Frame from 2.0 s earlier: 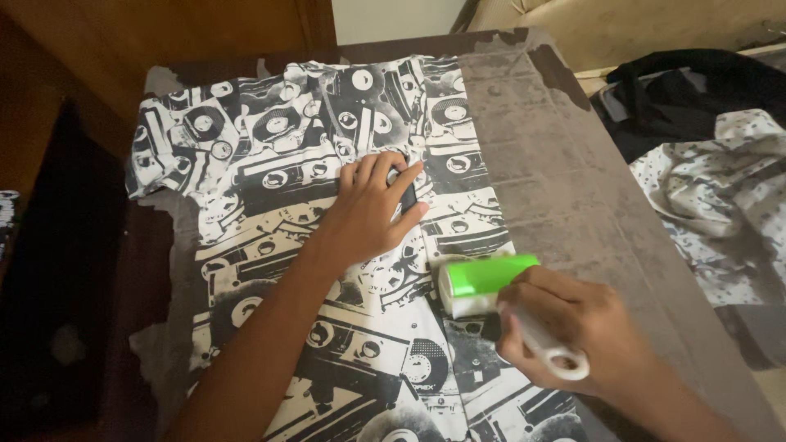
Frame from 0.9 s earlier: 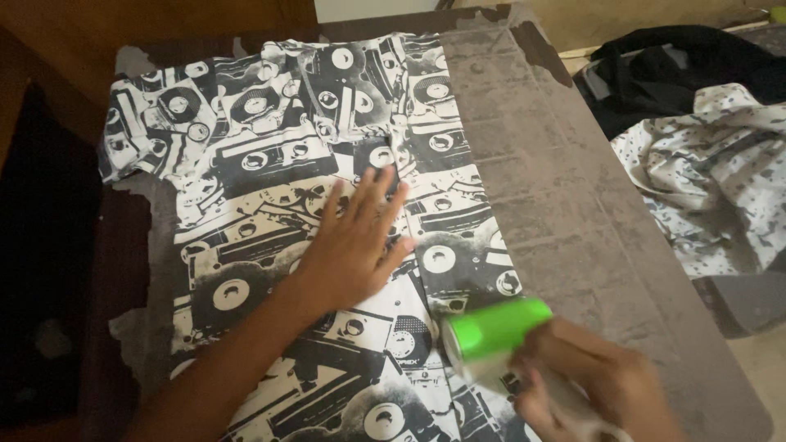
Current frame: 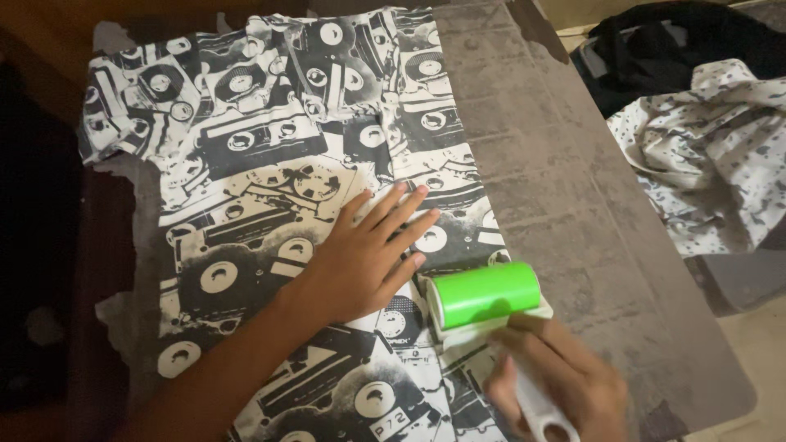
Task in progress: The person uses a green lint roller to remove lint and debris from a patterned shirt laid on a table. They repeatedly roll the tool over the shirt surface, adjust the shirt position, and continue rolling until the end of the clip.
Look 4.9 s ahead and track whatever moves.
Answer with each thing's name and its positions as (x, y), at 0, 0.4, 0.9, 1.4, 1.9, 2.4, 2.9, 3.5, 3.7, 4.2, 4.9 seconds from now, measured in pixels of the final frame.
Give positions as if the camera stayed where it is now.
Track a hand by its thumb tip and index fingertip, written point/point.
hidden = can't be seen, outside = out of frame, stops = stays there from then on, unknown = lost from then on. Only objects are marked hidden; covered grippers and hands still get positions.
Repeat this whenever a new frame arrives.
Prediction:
green lint roller with white handle: (494, 319) (523, 415) (519, 418) (499, 365) (483, 318) (460, 253) (436, 178) (427, 157) (424, 146) (424, 123) (417, 57)
left hand: (421, 260)/(435, 214) (438, 307)/(451, 248) (436, 318)/(431, 249) (411, 293)/(400, 237) (405, 297)/(393, 233) (436, 315)/(390, 231) (440, 319)/(391, 233) (388, 218)/(341, 162) (380, 157)/(351, 102) (369, 125)/(366, 116) (374, 125)/(362, 117)
right hand: (511, 367)/(505, 346) (543, 431)/(535, 421) (538, 405)/(530, 402) (529, 369)/(515, 377) (494, 314)/(496, 325) (477, 257)/(477, 258) (446, 192)/(450, 185) (444, 129)/(447, 133) (439, 114)/(439, 114) (436, 89)/(441, 94) (425, 37)/(429, 42)

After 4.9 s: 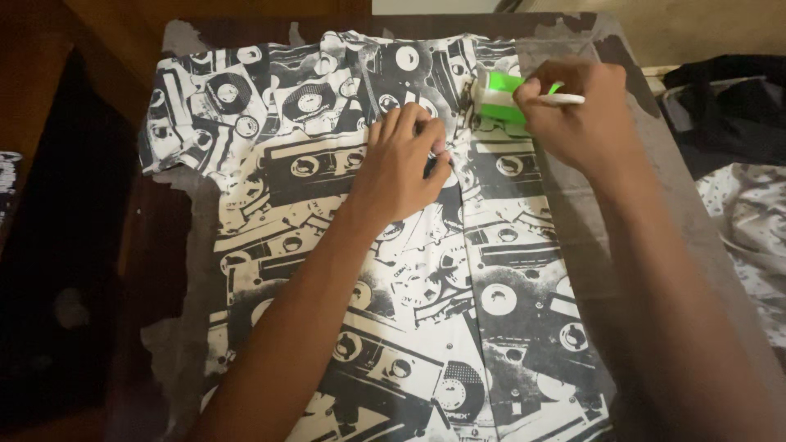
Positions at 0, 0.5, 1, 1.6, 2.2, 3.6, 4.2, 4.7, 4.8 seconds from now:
green lint roller with white handle: (507, 98) (507, 72) (508, 59) (506, 51) (502, 55) (408, 93) (379, 58) (385, 75) (383, 58)
left hand: (442, 160)/(432, 151) (446, 153)/(426, 156) (447, 152)/(429, 153) (447, 150)/(429, 152) (437, 141)/(423, 145) (348, 126)/(336, 79) (350, 127)/(340, 82) (356, 131)/(342, 86) (357, 129)/(343, 87)
right hand: (523, 80)/(523, 84) (526, 47)/(529, 48) (523, 48)/(527, 53) (524, 47)/(527, 48) (518, 49)/(524, 49) (418, 118)/(418, 95) (392, 81)/(396, 61) (399, 75)/(412, 63) (389, 73)/(399, 58)

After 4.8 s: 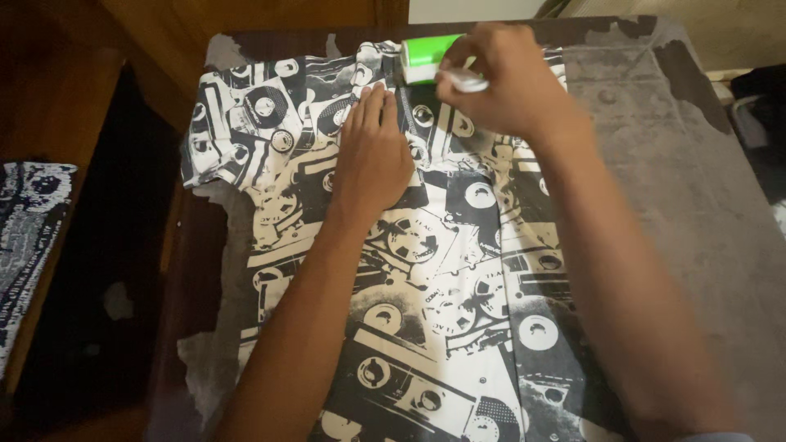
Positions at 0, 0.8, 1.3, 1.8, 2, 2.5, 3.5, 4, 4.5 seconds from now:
green lint roller with white handle: (432, 65) (451, 121) (437, 65) (436, 71) (436, 75) (434, 62) (517, 114) (658, 140) (659, 133)
left hand: (399, 136)/(387, 94) (396, 137)/(389, 92) (393, 133)/(388, 93) (397, 137)/(387, 93) (397, 136)/(388, 95) (399, 137)/(387, 94) (454, 123)/(475, 89) (551, 215)/(551, 168) (539, 206)/(514, 148)
right hand: (438, 81)/(448, 66) (462, 117)/(472, 94) (435, 90)/(444, 72) (437, 85)/(445, 76) (444, 92)/(450, 78) (436, 88)/(441, 70) (532, 136)/(529, 104) (649, 180)/(660, 153) (638, 191)/(659, 144)

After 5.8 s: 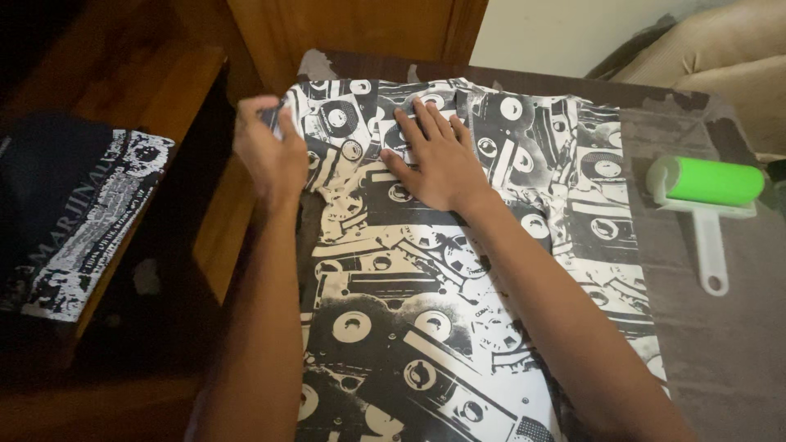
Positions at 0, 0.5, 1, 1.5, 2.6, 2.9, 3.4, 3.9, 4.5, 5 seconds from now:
black and white cassette-print shirt: (454, 285) (485, 294) (487, 293) (485, 294) (497, 297) (501, 300) (497, 314) (508, 316) (538, 331) (526, 308)
left hand: (286, 108)/(276, 100) (493, 109)/(480, 85) (415, 107)/(418, 77) (430, 96)/(433, 88) (423, 94)/(427, 75) (425, 100)/(426, 78) (450, 203)/(447, 176) outside/(346, 418) outside outside
right hand: (386, 154)/(401, 107) (501, 85)/(466, 99) (485, 152)/(530, 119) (494, 153)/(543, 121) (569, 130)/(583, 131) (572, 124)/(583, 122) (505, 167)/(508, 132) (500, 285)/(498, 226) (493, 273)/(503, 239) (499, 226)/(501, 209)

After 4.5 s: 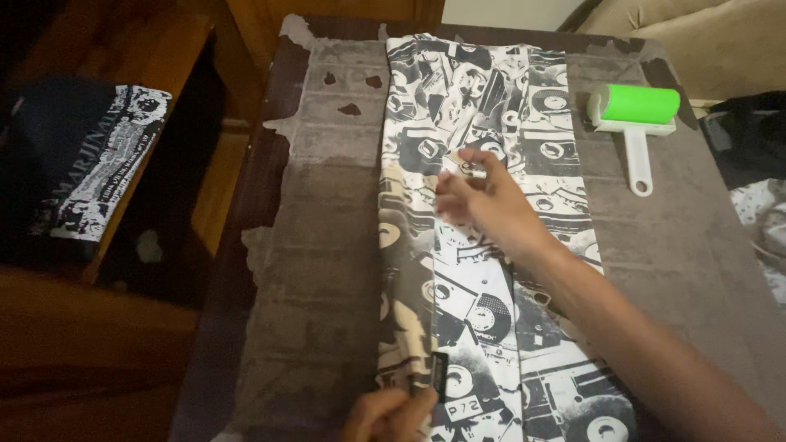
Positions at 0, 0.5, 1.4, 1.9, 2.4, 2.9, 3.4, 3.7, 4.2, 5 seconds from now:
left hand: (430, 414)/(429, 387) (420, 414)/(413, 408) (444, 403)/(437, 400) unknown
right hand: (448, 175)/(459, 155) (457, 149)/(460, 137) (502, 87)/(518, 98) (512, 54)/(529, 53) (488, 77)/(521, 49) (445, 328)/(435, 272) outside/(468, 429) (483, 408)/(473, 395) (451, 288)/(467, 287) (457, 224)/(469, 216)

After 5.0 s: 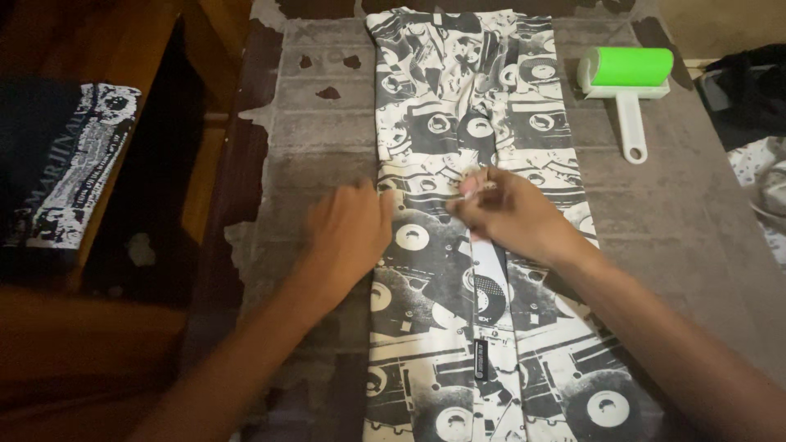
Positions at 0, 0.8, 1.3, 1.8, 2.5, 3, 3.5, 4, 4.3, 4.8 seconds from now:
black and white cassette-print shirt: (484, 203) (476, 206) (474, 206) (467, 200) stops
left hand: (390, 195)/(367, 204) (390, 121)/(371, 121) (370, 97)/(353, 99) (386, 19)/(370, 20) (379, 7)/outside (368, 6)/outside (375, 18)/outside (387, 21)/outside (378, 6)/outside (376, 4)/outside
right hand: (448, 207)/(461, 198) (453, 119)/(463, 113) (465, 105)/(470, 106) (477, 18)/(492, 6) (488, 18)/(500, 13) (486, 21)/(496, 10) outside (506, 5)/outside outside (507, 4)/outside

